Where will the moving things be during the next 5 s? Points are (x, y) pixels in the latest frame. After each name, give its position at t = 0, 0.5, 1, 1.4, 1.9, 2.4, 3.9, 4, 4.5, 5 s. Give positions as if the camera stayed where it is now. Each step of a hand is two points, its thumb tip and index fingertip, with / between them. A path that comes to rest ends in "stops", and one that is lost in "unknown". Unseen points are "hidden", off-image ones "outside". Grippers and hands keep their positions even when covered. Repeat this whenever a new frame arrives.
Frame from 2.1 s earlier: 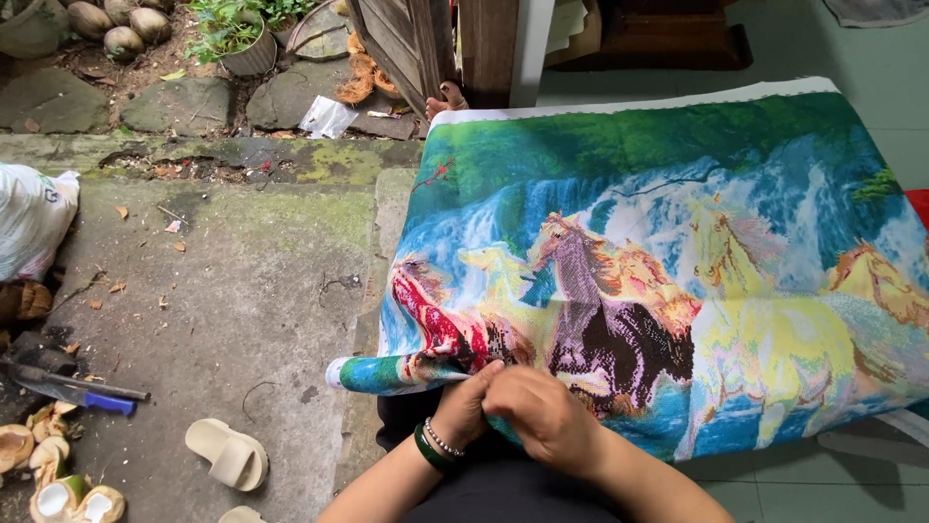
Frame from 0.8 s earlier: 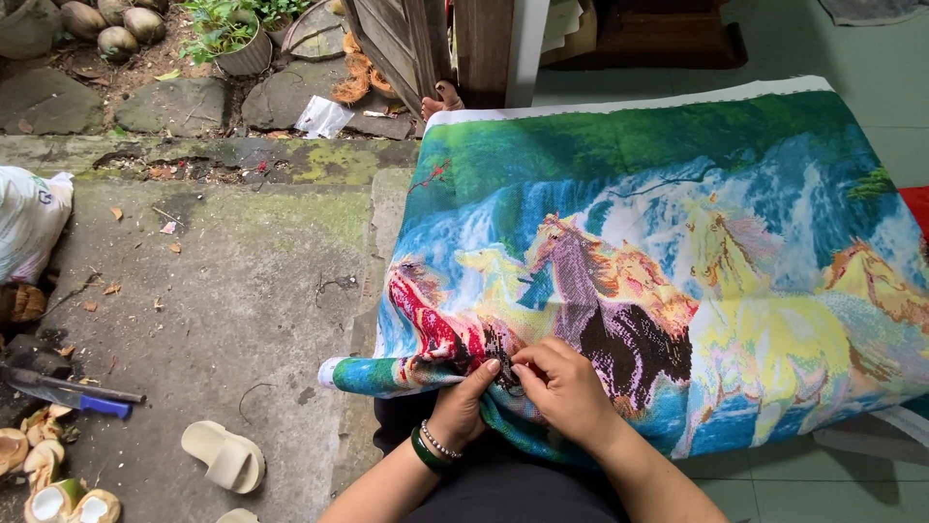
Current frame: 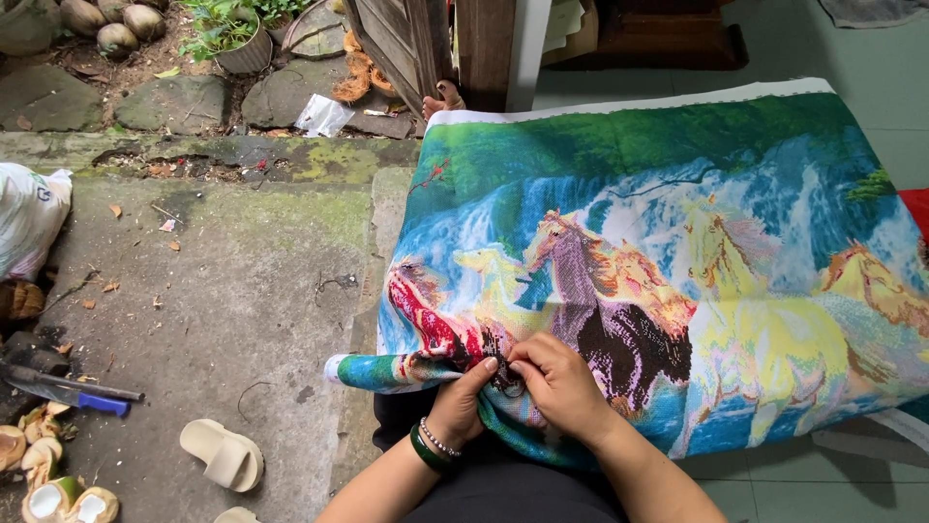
needle with dark thread: (505, 363) (503, 364) (516, 381) (532, 402) (509, 356) (507, 362) hidden hidden hidden (509, 364)
right hand: (515, 365)/(509, 365) (516, 362)/(506, 363) (500, 360)/(495, 365) (557, 436)/(554, 443) (520, 369)/(510, 356) (519, 368)/(512, 363) (495, 362)/(491, 366) (492, 375)/(485, 377) (553, 480)/(549, 491) (520, 369)/(511, 363)

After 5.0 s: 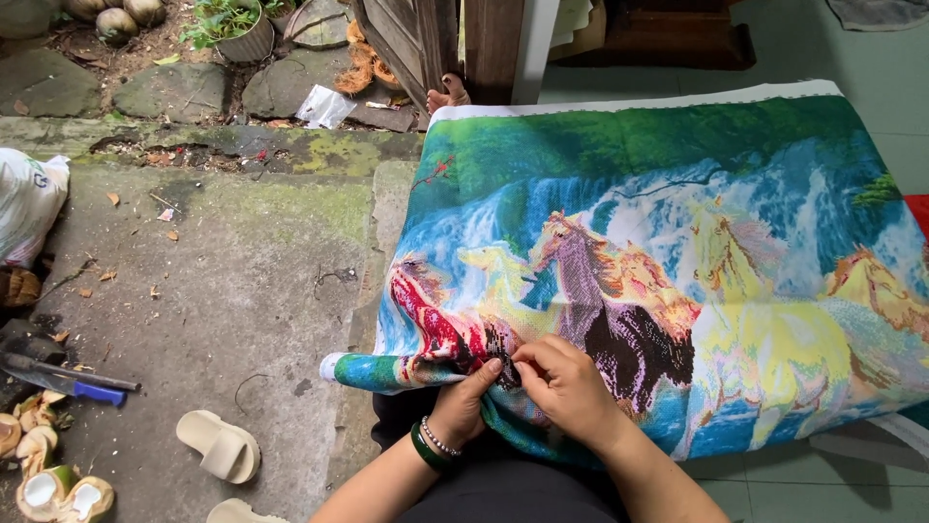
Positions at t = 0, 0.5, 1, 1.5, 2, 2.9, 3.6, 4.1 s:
right hand: (521, 367)/(513, 361) (523, 366)/(515, 362) (517, 364)/(510, 364) (515, 361)/(509, 360) (492, 365)/(487, 365) (525, 370)/(517, 356) (523, 370)/(515, 364) (521, 364)/(524, 369)

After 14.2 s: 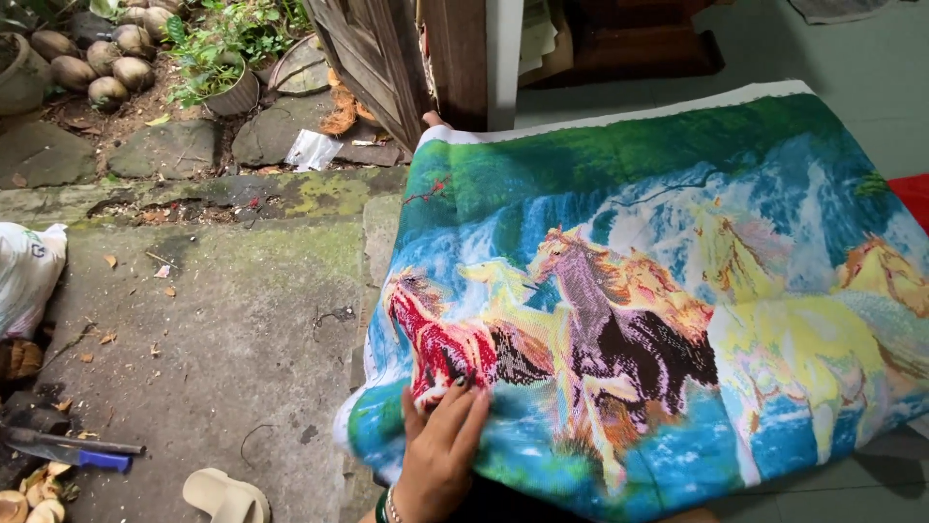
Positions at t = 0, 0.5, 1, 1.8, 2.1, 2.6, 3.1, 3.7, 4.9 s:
horse-pattern cross-stitch fabric: (642, 280) (642, 275) (638, 272) (637, 273) (647, 278) (663, 256) (661, 252) stops
left hand: (476, 424)/(485, 391) (505, 398)/(500, 364) (495, 386)/(491, 380) (506, 389)/(501, 381) (531, 382)/(542, 359) (544, 358)/(552, 355) (566, 360)/(572, 354) (563, 357)/(570, 350) (556, 355)/(561, 340)

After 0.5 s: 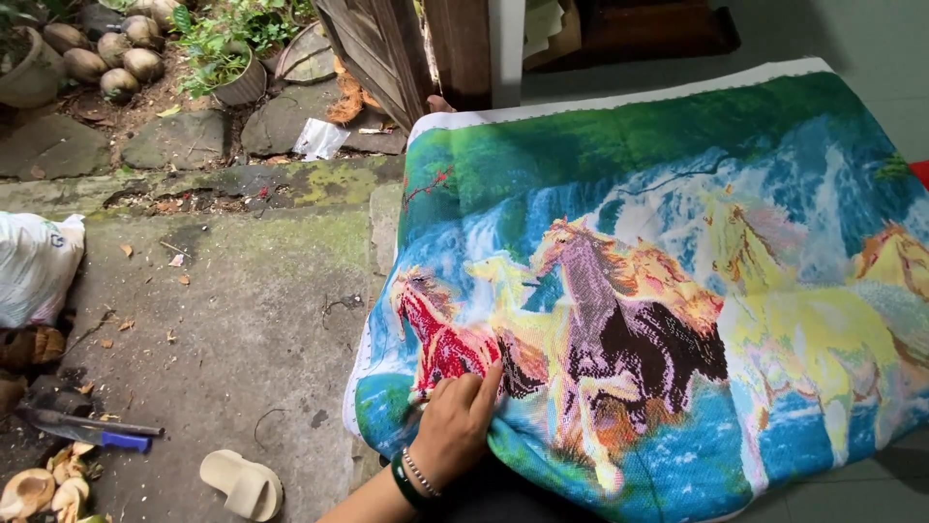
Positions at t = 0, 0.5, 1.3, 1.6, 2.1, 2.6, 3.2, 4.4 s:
horse-pattern cross-stitch fabric: (646, 272) (642, 269) (640, 270) (651, 274) (668, 253) (665, 249) stops
left hand: (504, 393)/(500, 360) (494, 382)/(490, 376) (505, 385)/(500, 377) (531, 378)/(542, 355) (545, 354)/(552, 351) (566, 357)/(572, 351) (563, 353)/(571, 346) (556, 352)/(562, 336)

